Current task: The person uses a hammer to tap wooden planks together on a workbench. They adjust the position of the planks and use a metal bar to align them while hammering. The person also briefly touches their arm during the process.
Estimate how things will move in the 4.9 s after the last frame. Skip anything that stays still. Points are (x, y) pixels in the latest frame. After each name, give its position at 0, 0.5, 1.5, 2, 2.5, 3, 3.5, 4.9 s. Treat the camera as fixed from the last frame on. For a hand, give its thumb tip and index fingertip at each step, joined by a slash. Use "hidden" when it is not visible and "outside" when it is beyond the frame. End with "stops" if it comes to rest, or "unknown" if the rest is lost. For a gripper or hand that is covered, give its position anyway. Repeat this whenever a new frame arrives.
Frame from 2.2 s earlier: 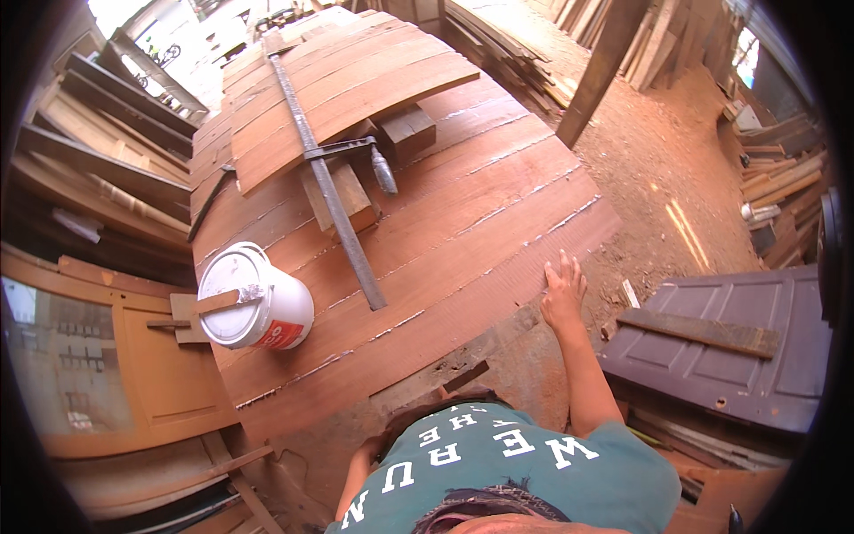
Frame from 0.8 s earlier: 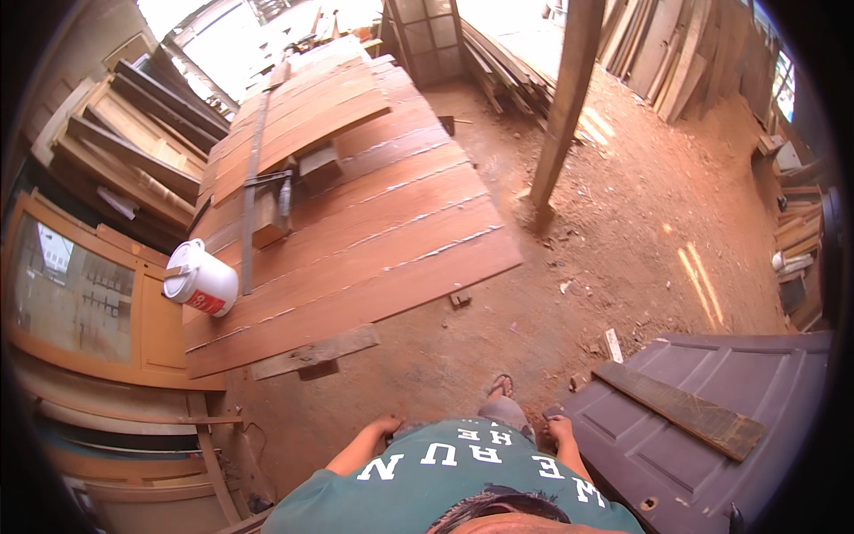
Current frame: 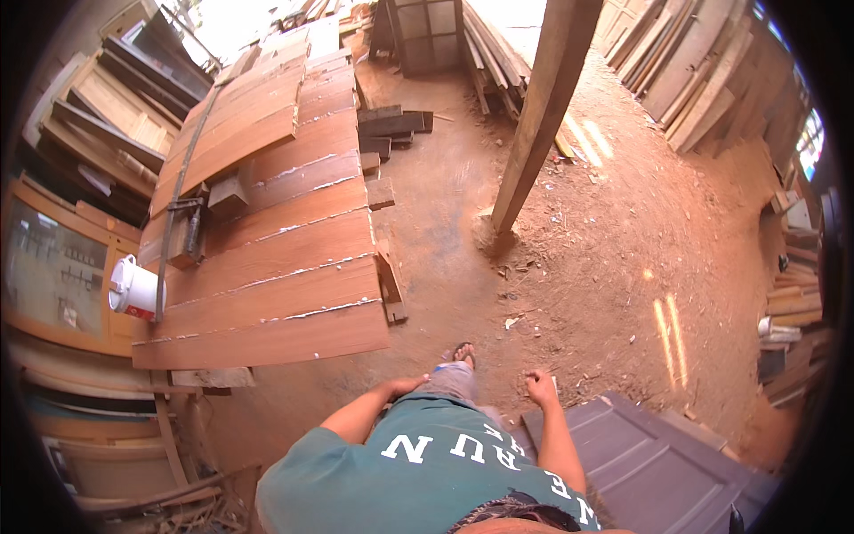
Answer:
left hand: (430, 376)/(430, 392) (475, 390)/(451, 384) (481, 382)/(454, 381) (460, 370)/(453, 384) (478, 326)/(459, 335) (420, 190)/(423, 196) (347, 104)/(340, 114) (307, 74)/(308, 80)
right hand: (527, 379)/(529, 376) (510, 388)/(522, 373) (521, 372)/(529, 362) (546, 337)/(544, 339) (543, 292)/(541, 294) (490, 225)/(489, 228) (462, 162)/(462, 167) (400, 91)/(401, 96)

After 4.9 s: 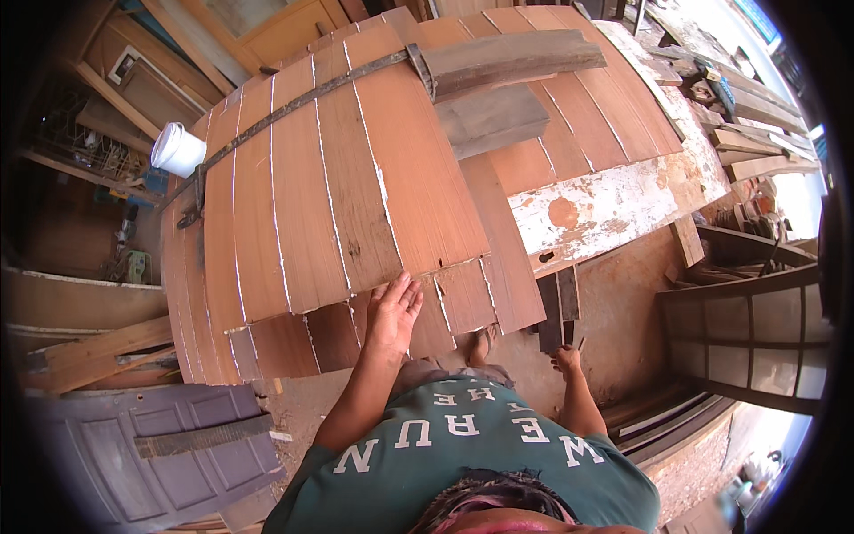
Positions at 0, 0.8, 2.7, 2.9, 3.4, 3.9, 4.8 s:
left hand: (402, 279)/(402, 277) (410, 272)/(408, 272) (257, 315)/(261, 313) (255, 311)/(259, 309) (259, 310)/(262, 311) (227, 354)/(225, 334) (313, 407)/(320, 413)
right hand: (556, 350)/(553, 348) (564, 329)/(561, 327) (550, 328)/(549, 333) (545, 329)/(543, 333) (530, 347)/(527, 350) (467, 361)/(465, 360) (465, 364)/(468, 366)

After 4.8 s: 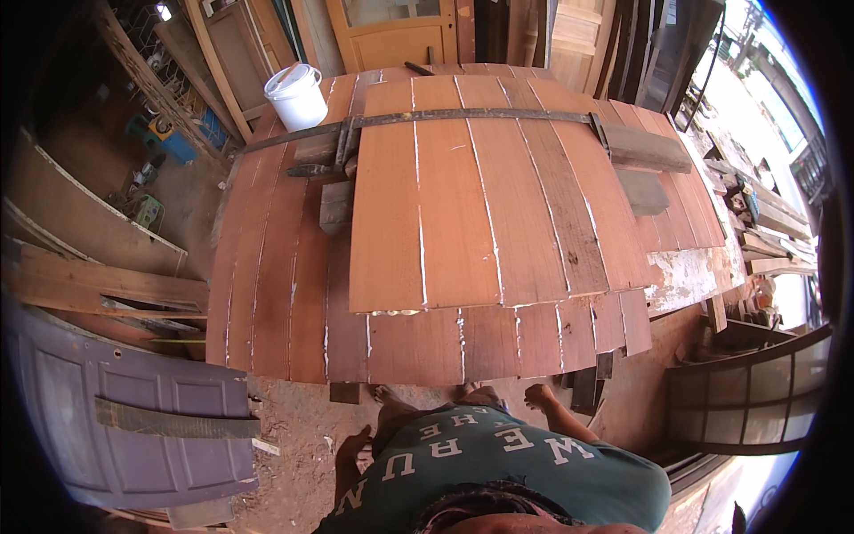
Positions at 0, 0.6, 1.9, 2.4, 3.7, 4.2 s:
left hand: (363, 431)/(366, 439) (337, 438)/(335, 446) (319, 397)/(320, 399) (322, 397)/(321, 400) (336, 433)/(339, 440) (309, 438)/(323, 443)
right hand: (527, 403)/(528, 405) (449, 414)/(458, 414) (400, 426)/(406, 433) (412, 453)/(414, 457) (490, 421)/(487, 421) (460, 433)/(458, 434)

